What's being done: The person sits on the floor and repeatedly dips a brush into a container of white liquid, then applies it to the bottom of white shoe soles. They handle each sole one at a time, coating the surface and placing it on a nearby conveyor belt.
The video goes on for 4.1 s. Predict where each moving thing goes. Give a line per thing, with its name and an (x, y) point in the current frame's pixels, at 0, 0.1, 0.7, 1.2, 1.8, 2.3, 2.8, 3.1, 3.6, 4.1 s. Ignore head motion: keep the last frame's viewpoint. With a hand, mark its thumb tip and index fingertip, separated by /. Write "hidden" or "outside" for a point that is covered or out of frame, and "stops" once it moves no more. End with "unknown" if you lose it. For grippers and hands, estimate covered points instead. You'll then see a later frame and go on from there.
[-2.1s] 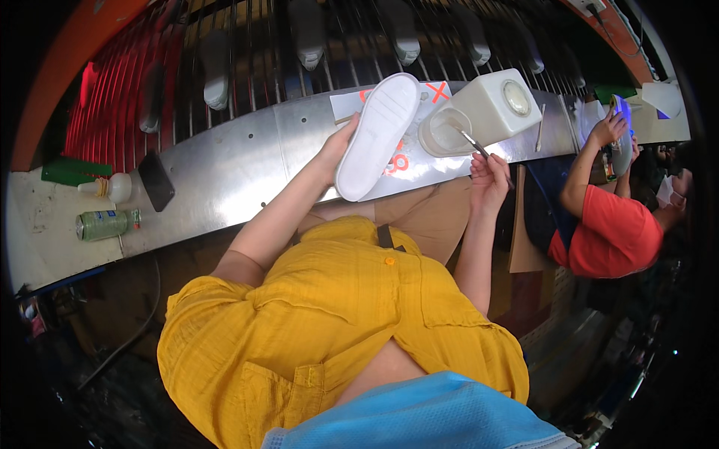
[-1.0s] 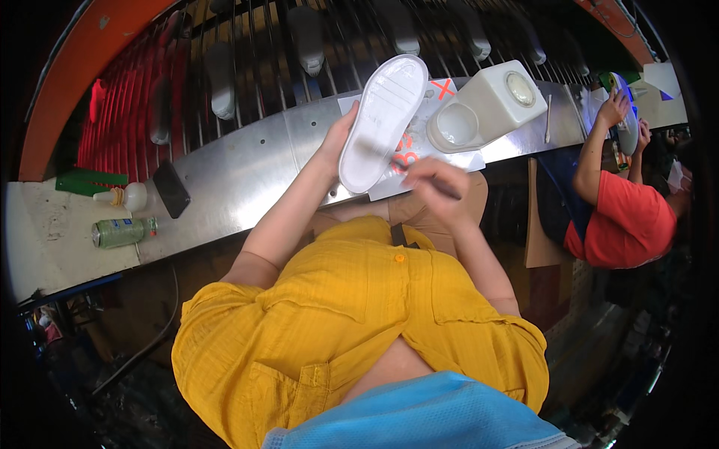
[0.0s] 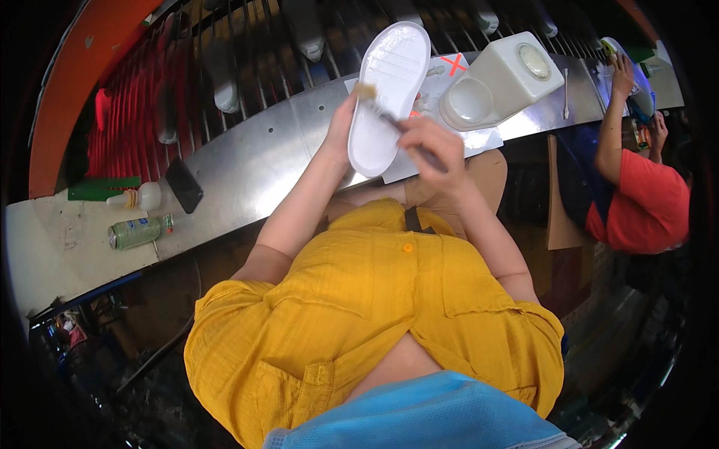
white shoe sole: (386, 99) (378, 92) (386, 76) (373, 83) (372, 91) (404, 117) (407, 116) (402, 111) (395, 90) (398, 83)
brush with dark handle: (400, 126) (385, 164) (386, 167) (461, 123) (510, 118) (459, 122) (477, 76) (430, 108) (428, 109) (400, 161)
left hand: (356, 80)/(396, 79) (353, 75)/(394, 72) (340, 61)/(386, 62) (344, 76)/(367, 70) (350, 77)/(385, 73) (389, 93)/(421, 97) (391, 95)/(423, 97) (385, 93)/(419, 94) (369, 77)/(411, 74) (363, 68)/(411, 72)
right hand: (408, 150)/(403, 148) (397, 171)/(393, 171) (408, 181)/(403, 178) (474, 137)/(473, 132) (514, 125)/(514, 122) (476, 135)/(474, 129) (477, 92)/(475, 85) (446, 118)/(443, 112) (430, 136)/(426, 131) (421, 172)/(417, 172)

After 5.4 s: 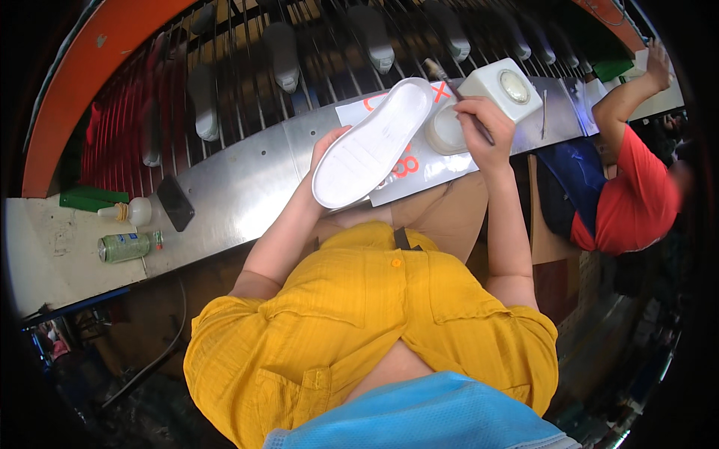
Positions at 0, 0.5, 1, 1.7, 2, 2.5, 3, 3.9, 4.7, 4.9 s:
white shoe sole: (373, 144) (364, 111) hidden hidden hidden hidden hidden hidden hidden hidden
white shoe sole: hidden hidden hidden hidden hidden (361, 105) (379, 129) (397, 149) (385, 132) (388, 128)
brush with dark handle: (461, 100) (514, 92) (508, 80) (507, 81) (507, 80) (494, 137) (493, 137) (451, 117) (417, 130) (424, 122)
left hand: (350, 127)/(389, 133) (329, 100)/(369, 84) unknown
right hand: (465, 112)/(461, 108) (519, 102)/(520, 99) (515, 87)/(517, 85) (511, 87)/(512, 85) (514, 85)/(515, 82) (493, 136)/(496, 133) (492, 143)/(495, 138) (458, 122)/(458, 116) (434, 137)/(432, 132) (431, 142)/(427, 136)

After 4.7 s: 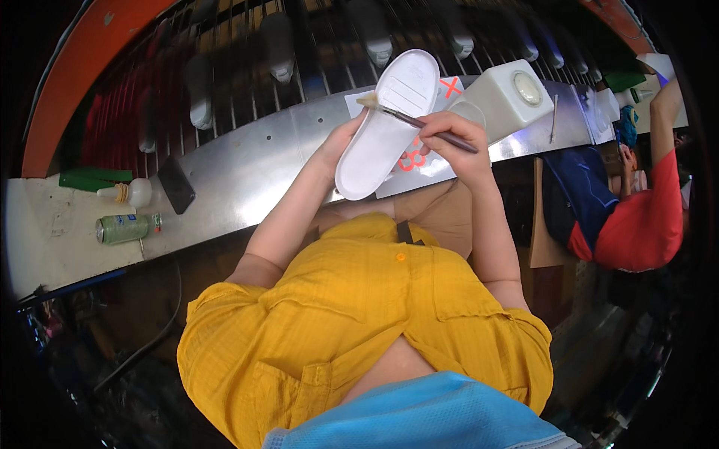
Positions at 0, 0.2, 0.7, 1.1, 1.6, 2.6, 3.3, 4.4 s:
white shoe sole: (386, 125) (389, 121) (374, 100) (384, 99) (362, 106) (366, 112) (396, 139) (389, 110)
brush with dark handle: (417, 122) (424, 116) (390, 178) (397, 176) (490, 131) (498, 131) (462, 94) (406, 142)
left hand: (364, 107)/(397, 117) (367, 106)/(399, 111) (361, 90)/(394, 87) (355, 80)/(392, 86) (349, 95)/(371, 91) (344, 91)/(376, 95) (376, 114)/(409, 117) (357, 92)/(398, 88)
right hand: (434, 131)/(431, 125) (430, 136)/(426, 129) (400, 183)/(398, 181) (406, 187)/(405, 184) (493, 142)/(493, 137) (511, 147)/(505, 142) (465, 106)/(465, 99) (413, 158)/(413, 151)

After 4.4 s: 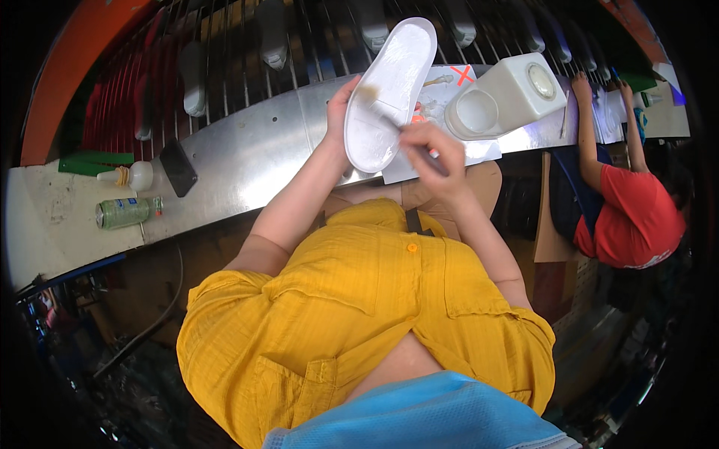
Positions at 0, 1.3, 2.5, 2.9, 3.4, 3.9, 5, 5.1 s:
white shoe sole: hidden hidden hidden hidden hidden hidden (402, 119) (363, 123)
brush with dark handle: (402, 130) (407, 167) (527, 70) (528, 72) (531, 77) (523, 75) hidden hidden
right hand: (409, 148)/(409, 139) (419, 179)/(414, 173) (540, 79)/(541, 76) (541, 81)/(542, 79) (542, 85)/(542, 81) (529, 81)/(530, 78) (504, 58)/(505, 55) (536, 61)/(536, 58)

